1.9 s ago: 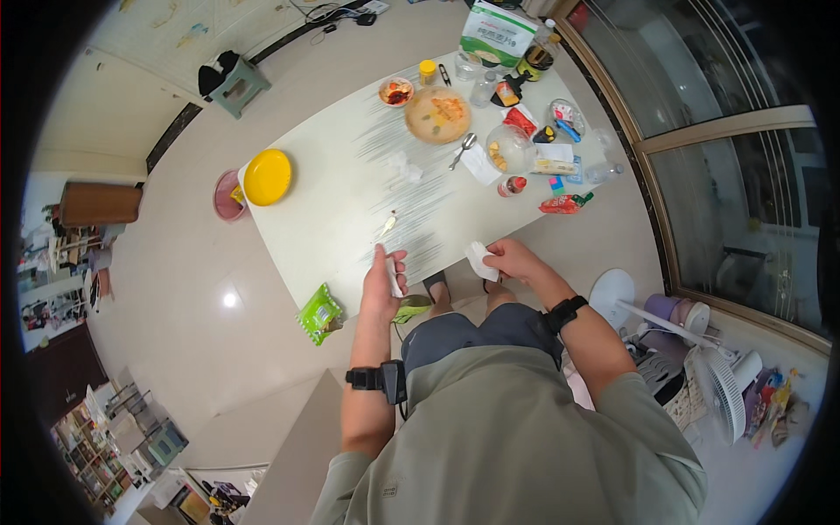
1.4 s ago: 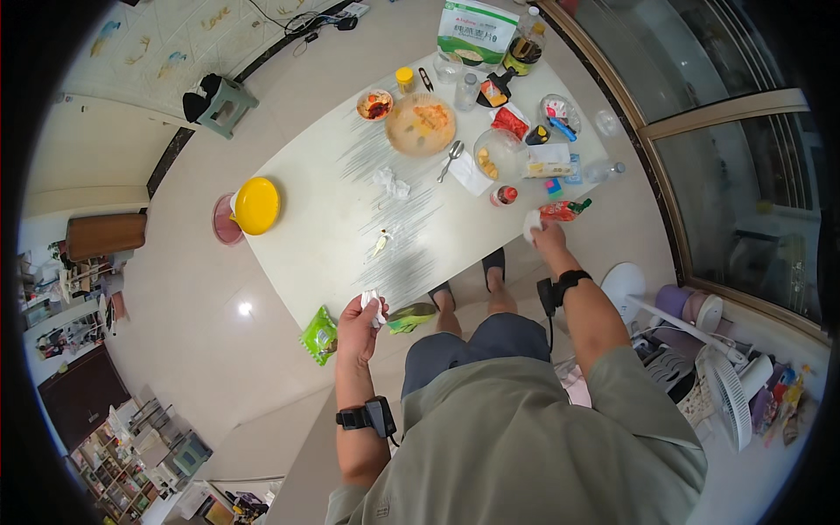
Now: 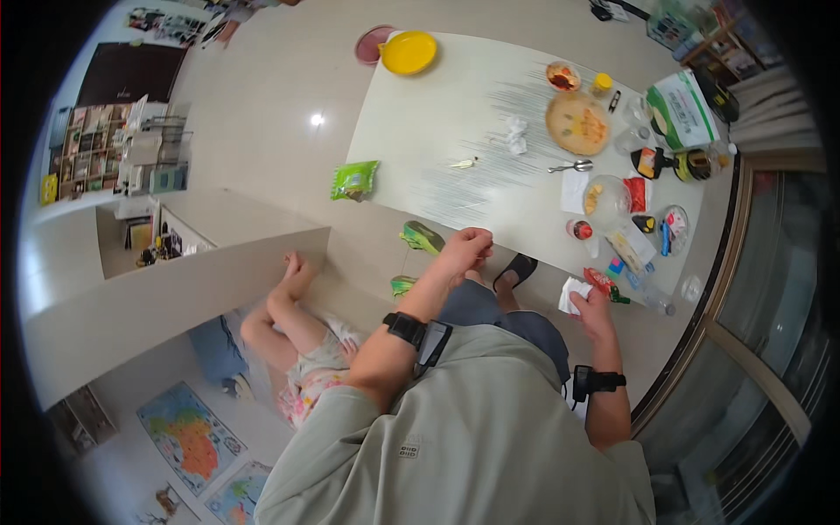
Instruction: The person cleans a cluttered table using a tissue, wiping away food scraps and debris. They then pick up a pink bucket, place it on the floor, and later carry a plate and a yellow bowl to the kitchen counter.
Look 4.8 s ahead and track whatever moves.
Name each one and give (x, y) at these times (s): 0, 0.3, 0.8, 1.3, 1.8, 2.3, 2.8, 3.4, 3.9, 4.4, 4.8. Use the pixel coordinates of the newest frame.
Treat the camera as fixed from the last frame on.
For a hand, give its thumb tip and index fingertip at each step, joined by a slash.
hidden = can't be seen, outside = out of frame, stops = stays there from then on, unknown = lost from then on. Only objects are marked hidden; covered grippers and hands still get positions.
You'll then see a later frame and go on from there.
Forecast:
small white wiping tissue: (574, 295) (564, 275) (541, 267) (508, 205) (500, 198) (498, 192) (501, 194) (490, 201) (484, 187) (478, 173) (477, 169)
pale food scrap: (463, 164) (463, 164) (463, 164) (463, 169) (468, 172) (511, 203) (538, 236) hidden hidden hidden hidden
left hand: (485, 235)/(488, 237) (468, 228)/(470, 229) (413, 183)/(412, 188) (453, 178)/(451, 173) (462, 179)/(460, 178) (504, 209)/(505, 212) (490, 207)/(491, 197) (482, 207)/(483, 205) (470, 197)/(472, 195) (470, 185)/(474, 181) (468, 187)/(474, 179)
right hand: (571, 294)/(568, 291) (565, 274)/(567, 269) (543, 268)/(547, 269) (511, 211)/(516, 210) (491, 206)/(501, 203) (507, 211)/(508, 211) (531, 242)/(535, 247) (582, 209)/(589, 212) (519, 215)/(526, 216) (499, 228)/(504, 228) (476, 181)/(478, 183)

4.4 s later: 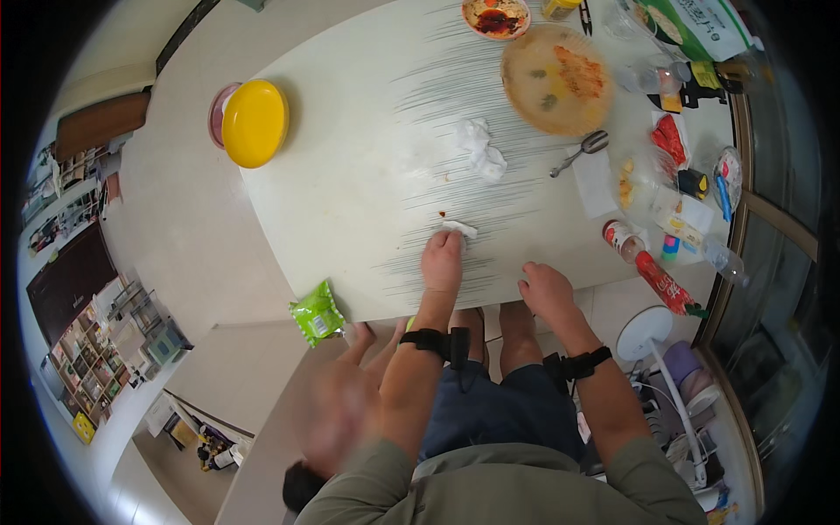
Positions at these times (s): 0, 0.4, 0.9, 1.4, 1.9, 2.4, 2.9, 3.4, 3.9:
small white wiping tissue: (459, 230) (456, 228) (454, 227) (448, 218) (446, 211) (415, 236) (463, 218) (440, 214) (438, 212)
left hand: (456, 243)/(457, 233) (455, 247)/(456, 233) (406, 297)/(398, 284) (400, 301)/(384, 299) (407, 299)/(385, 294) (409, 299)/(386, 293) (404, 300)/(383, 294) (405, 299)/(386, 300) (372, 382)/(374, 395)
right hand: (522, 282)/(527, 275) (463, 241)/(465, 239) (462, 226)/(465, 225) (452, 220)/(464, 212) (451, 210)/(462, 205) (427, 235)/(423, 225) (475, 217)/(476, 212) (444, 216)/(454, 208) (436, 216)/(453, 199)

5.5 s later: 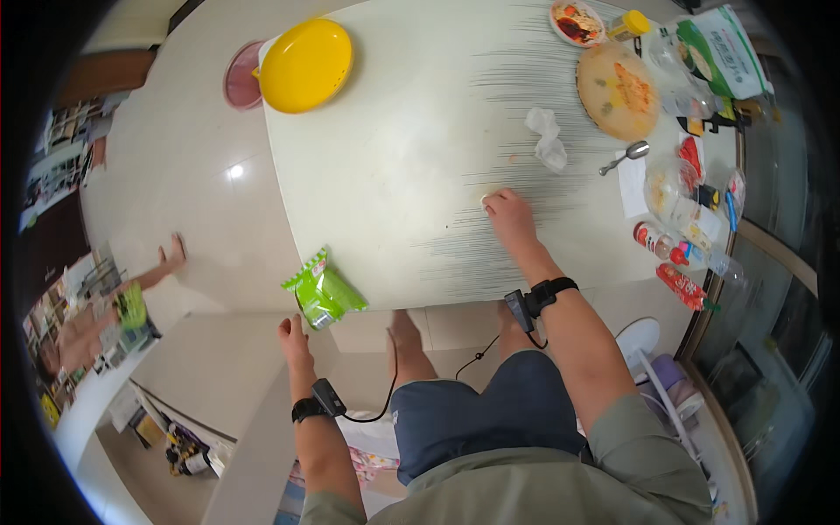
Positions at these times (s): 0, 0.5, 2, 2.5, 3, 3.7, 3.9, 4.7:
small white wiping tissue: (486, 201) (513, 225) (387, 245) (415, 255) (413, 206) (449, 152) (487, 187) (501, 205)
green snack bag: (324, 290) (315, 280) (212, 116) (206, 129) (242, 164) (290, 186) (292, 184) (299, 190)
left hand: (296, 315)/(291, 317) (310, 282)/(312, 277) (211, 152)/(221, 142) (205, 165)/(215, 154) (227, 177)/(239, 166) (255, 194)/(268, 185) (257, 193)/(268, 185) (262, 204)/(273, 197)
right hand: (490, 209)/(491, 207) (523, 226)/(521, 219) (390, 251)/(392, 253) (418, 259)/(422, 258) (418, 215)/(420, 211) (457, 166)/(464, 163) (488, 194)/(489, 189) (501, 216)/(504, 215)

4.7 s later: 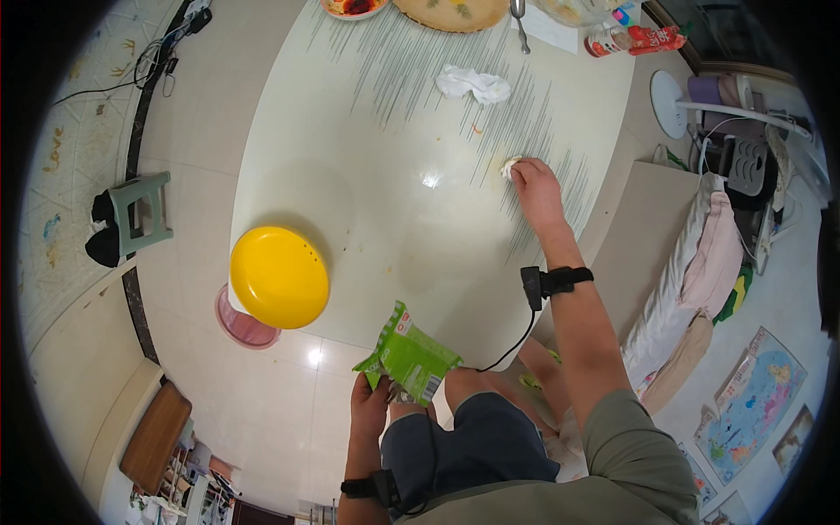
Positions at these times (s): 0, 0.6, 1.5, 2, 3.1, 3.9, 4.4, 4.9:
small white wiping tissue: (511, 168) (495, 174) (472, 107) (393, 160) (417, 163) (375, 236) stops
green snack bag: (409, 357) (404, 353) (401, 354) (401, 353) (399, 356) (383, 318) (500, 209) (568, 68)
large crumpled white tissue: (472, 85) (472, 85) (471, 83) (410, 114) (452, 101) stops
left hand: (385, 378)/(384, 366) (383, 374)/(382, 363) (383, 377)/(380, 364) (388, 377)/(383, 363) (392, 375)/(390, 365) (389, 333)/(376, 312) (459, 310)/(429, 269) (350, 344)/(347, 330)
right hand: (518, 172)/(518, 169) (500, 181)/(495, 172) (482, 110)/(477, 101) (415, 160)/(401, 154) (447, 171)/(435, 161) (463, 290)/(448, 285) (518, 229)/(507, 217) (590, 110)/(577, 106)

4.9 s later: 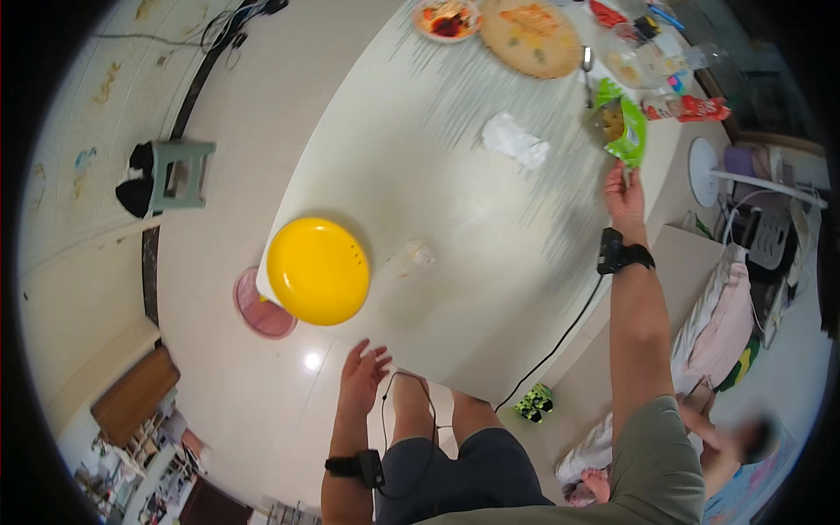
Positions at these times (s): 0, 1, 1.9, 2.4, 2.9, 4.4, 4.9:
small white wiping tissue: (419, 255) (420, 246) (473, 161) (458, 148) (386, 184) (368, 218) (373, 223)
yellow plate: (318, 270) (299, 193) (361, 95) stops
pink bucket: (262, 304) (262, 304) (262, 304) (262, 304) (262, 304) (333, 368) (330, 369)
left hand: (369, 354)/(367, 341) (302, 251)/(292, 227) (347, 141)/(341, 128) (274, 347)/(276, 333) (308, 357)/(314, 353) (358, 404)/(345, 395) (350, 392)/(343, 384)
right hand: (632, 167)/(621, 162) (430, 260)/(427, 249) (489, 171)/(492, 163) (463, 157)/(471, 148) (411, 180)/(405, 173) (389, 210)/(379, 206) (369, 303)/(366, 297)

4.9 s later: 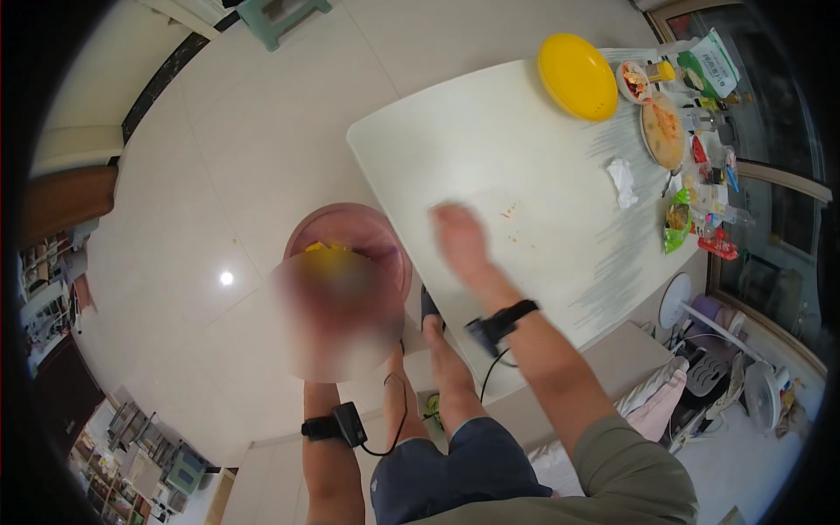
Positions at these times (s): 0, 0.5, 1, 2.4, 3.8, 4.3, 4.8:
small white wiping tissue: (506, 160) (509, 165) (512, 170) (577, 258) (352, 231) (363, 247) (287, 255)
pink bucket: (348, 265) (347, 279) (354, 287) (380, 312) (325, 260) (279, 292) (208, 337)
left hand: (329, 308)/(321, 297) (332, 310)/(320, 298) (334, 315)/(322, 308) (354, 340)/(339, 327) (334, 286)/(322, 283) (304, 314)/(303, 307) (250, 359)/(252, 357)
right hand: (443, 222)/(440, 215) (540, 207)/(536, 198) (512, 184)/(505, 172) (568, 268)/(568, 257) (373, 224)/(365, 216) (367, 249)/(364, 238) (286, 257)/(287, 249)

